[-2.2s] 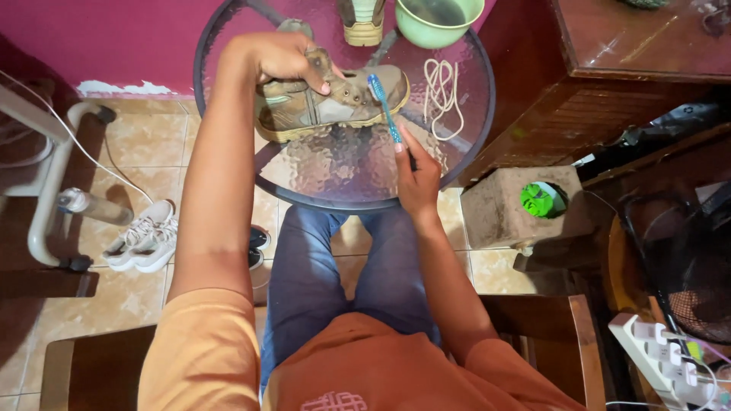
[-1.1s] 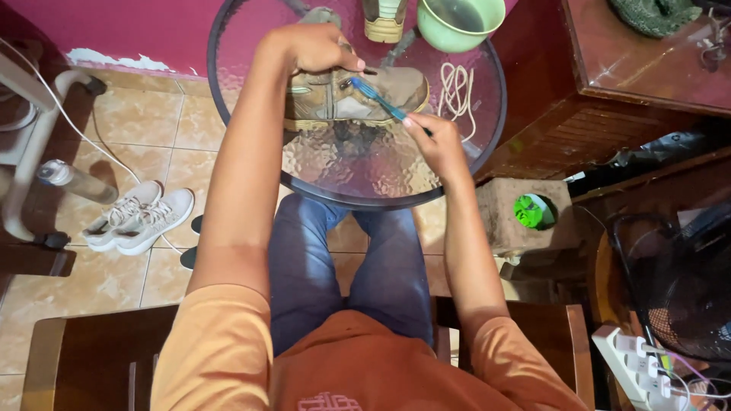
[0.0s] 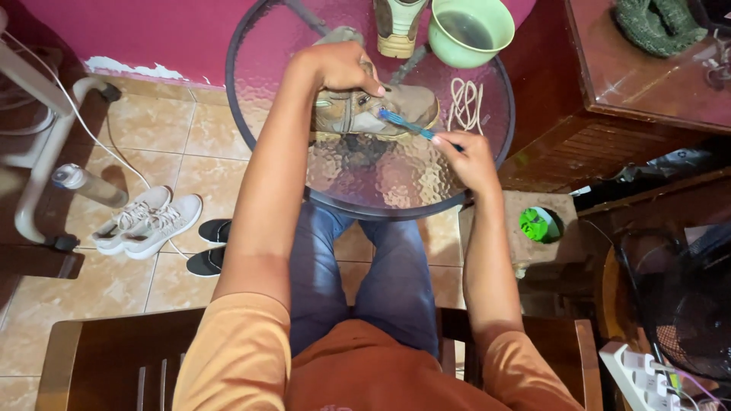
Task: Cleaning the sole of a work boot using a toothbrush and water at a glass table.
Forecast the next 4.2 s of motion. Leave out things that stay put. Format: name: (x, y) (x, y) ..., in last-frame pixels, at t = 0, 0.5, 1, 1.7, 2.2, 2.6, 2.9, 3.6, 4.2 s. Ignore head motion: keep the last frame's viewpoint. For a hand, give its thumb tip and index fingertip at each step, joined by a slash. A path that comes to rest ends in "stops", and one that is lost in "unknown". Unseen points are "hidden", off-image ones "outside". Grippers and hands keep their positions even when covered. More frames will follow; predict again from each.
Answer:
tan work boot without laces: (360, 112) (359, 113) (359, 113) (357, 112) (359, 112) (360, 110) (362, 116) (369, 102) (360, 133)
left hand: (383, 93)/(374, 93) (385, 91)/(375, 93) (386, 90)/(370, 89) (382, 88)/(369, 89) (384, 89)/(369, 94) (369, 96)/(367, 85) (371, 118)/(370, 97) (350, 88)/(368, 101) (330, 102)/(326, 85)
right hand: (433, 140)/(431, 138) (434, 144)/(433, 141) (436, 142)/(436, 141) (421, 137)/(422, 135) (424, 137)/(423, 136) (422, 140)/(423, 141) (432, 138)/(436, 149) (423, 171)/(418, 169) (429, 166)/(433, 140)

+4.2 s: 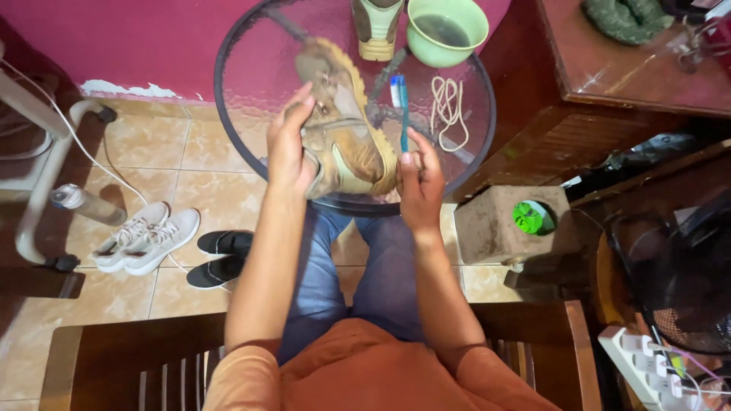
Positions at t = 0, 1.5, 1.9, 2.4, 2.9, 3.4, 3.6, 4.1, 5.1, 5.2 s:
blue toothbrush: (404, 116) (333, 127) (330, 126) (334, 106) (330, 107) (328, 104) (331, 125) (338, 99) (334, 109) (333, 128)
left hand: (311, 99)/(307, 84) (309, 157)/(324, 138) (305, 153)/(322, 130) (299, 158)/(314, 134) (298, 158)/(310, 125) (301, 154)/(311, 113) (304, 159)/(306, 117) (299, 154)/(308, 119) (304, 156)/(308, 113) (300, 153)/(309, 111)
right hand: (410, 155)/(412, 130) (361, 146)/(343, 134) (362, 146)/(343, 133) (358, 131)/(345, 118) (327, 120)/(361, 137) (345, 117)/(341, 114) (361, 143)/(340, 136) (358, 119)/(344, 107) (363, 132)/(344, 120) (367, 147)/(346, 138)

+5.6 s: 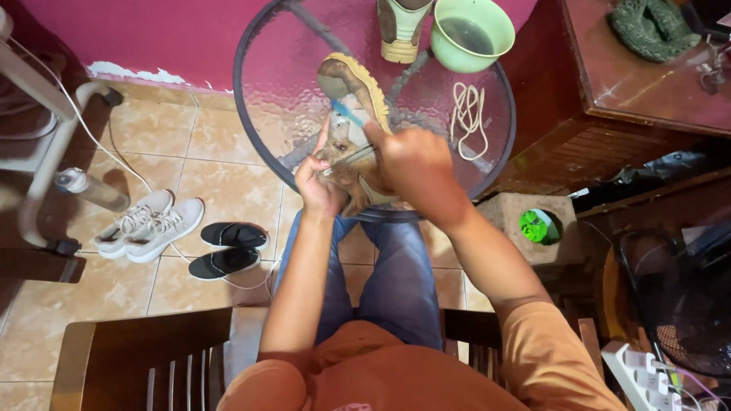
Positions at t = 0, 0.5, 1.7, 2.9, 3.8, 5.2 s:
blue toothbrush: (359, 121) (353, 142) (358, 107) (373, 102) (375, 105) (354, 130)
left hand: (324, 156)/(334, 120) (326, 166)/(329, 114) (327, 166)/(317, 113) (322, 165)/(318, 111) (327, 160)/(328, 105) (328, 167)/(338, 145)
right hand: (371, 153)/(370, 132) (375, 164)/(371, 158) (366, 123)/(364, 122) (397, 134)/(384, 115) (388, 126)/(381, 117) (380, 155)/(364, 144)

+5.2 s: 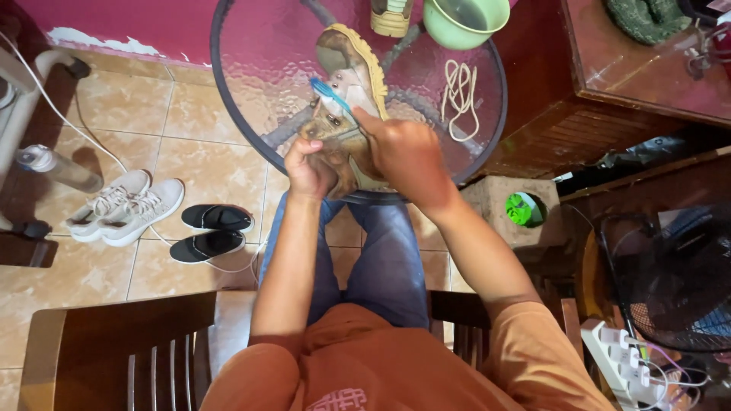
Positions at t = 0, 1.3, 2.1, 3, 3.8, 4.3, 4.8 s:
tan work boot without laces: (352, 112) (354, 113) (356, 114) (359, 115) (361, 114) (362, 119) (369, 110)
blue toothbrush: (344, 105) (353, 120) (369, 141) (347, 129) (352, 129) (429, 110) (478, 13)
left hand: (316, 144)/(327, 121) (321, 144)/(334, 115) (311, 144)/(318, 126) (312, 132)/(318, 128) (320, 130)/(328, 124) (315, 121)/(331, 104) (328, 118)/(332, 122)
right hand: (371, 132)/(355, 120) (390, 139)/(368, 127) (400, 176)/(382, 156) (377, 157)/(355, 138) (381, 158)/(362, 140) (446, 146)/(446, 140) (500, 8)/(501, 3)

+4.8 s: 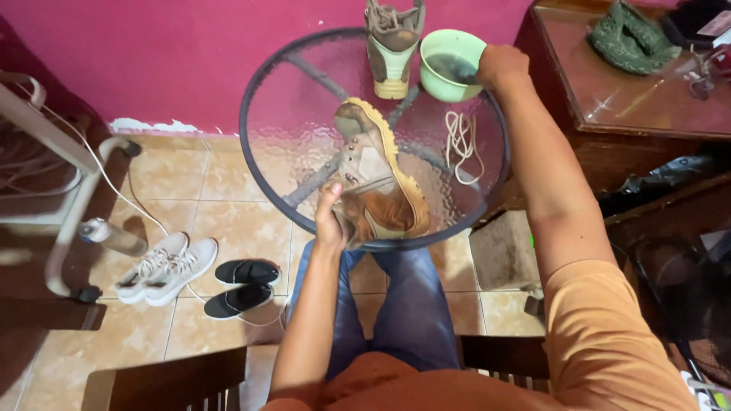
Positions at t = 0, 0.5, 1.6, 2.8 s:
tan work boot without laces: (375, 176) (380, 161) (375, 168) (373, 167)
blue toothbrush: (468, 78) (477, 87) (502, 110) (491, 104)
left hand: (339, 186)/(343, 189) (351, 166)/(365, 151) (324, 181)/(346, 164) (336, 173)/(355, 163)
right hand: (488, 72)/(488, 67) (496, 92)/(482, 89) (515, 111)/(503, 111) (499, 115)/(494, 108)

